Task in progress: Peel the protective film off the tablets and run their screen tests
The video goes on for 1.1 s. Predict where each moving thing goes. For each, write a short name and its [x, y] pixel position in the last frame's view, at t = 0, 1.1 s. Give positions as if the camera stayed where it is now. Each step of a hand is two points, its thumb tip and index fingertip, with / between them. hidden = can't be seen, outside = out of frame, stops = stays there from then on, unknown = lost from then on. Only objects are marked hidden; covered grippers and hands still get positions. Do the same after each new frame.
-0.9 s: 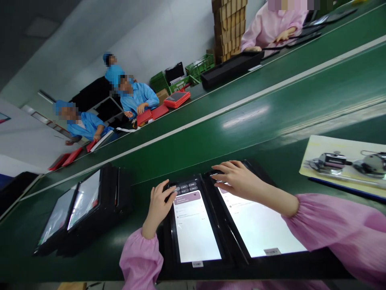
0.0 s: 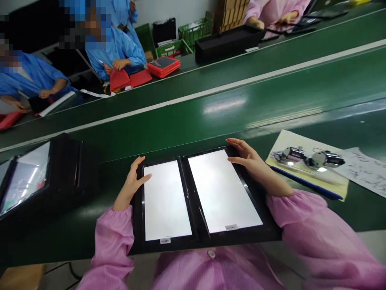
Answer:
left hand: [150, 172]/[143, 157] [121, 177]/[122, 172]

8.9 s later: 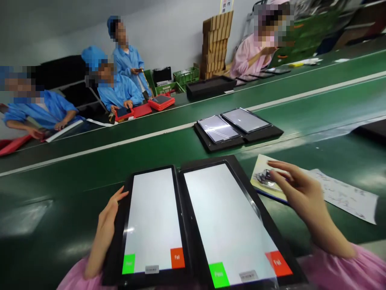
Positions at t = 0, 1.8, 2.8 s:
black tray with two tablets: [188, 224] [185, 206] [189, 218]
clear protective film: [232, 219] [222, 203] [208, 170]
left hand: [121, 198]/[130, 191] [217, 252]/[207, 237] [195, 158]/[190, 162]

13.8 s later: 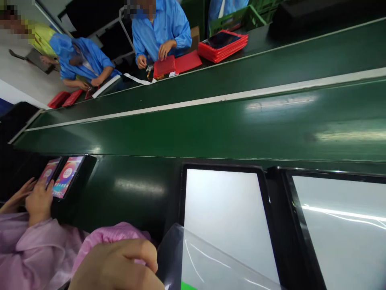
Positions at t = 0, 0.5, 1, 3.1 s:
black tray with two tablets: [280, 230] [283, 237] [288, 253] [288, 253]
clear protective film: hidden [201, 253] [224, 244] [217, 280]

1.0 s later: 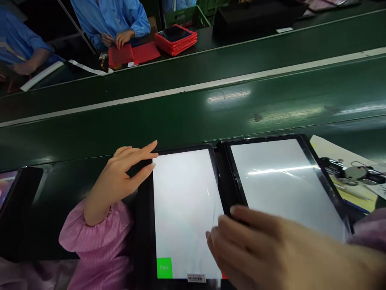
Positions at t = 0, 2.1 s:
clear protective film: [186, 211] [178, 239]
left hand: [154, 165]/[159, 155] outside/[163, 224]

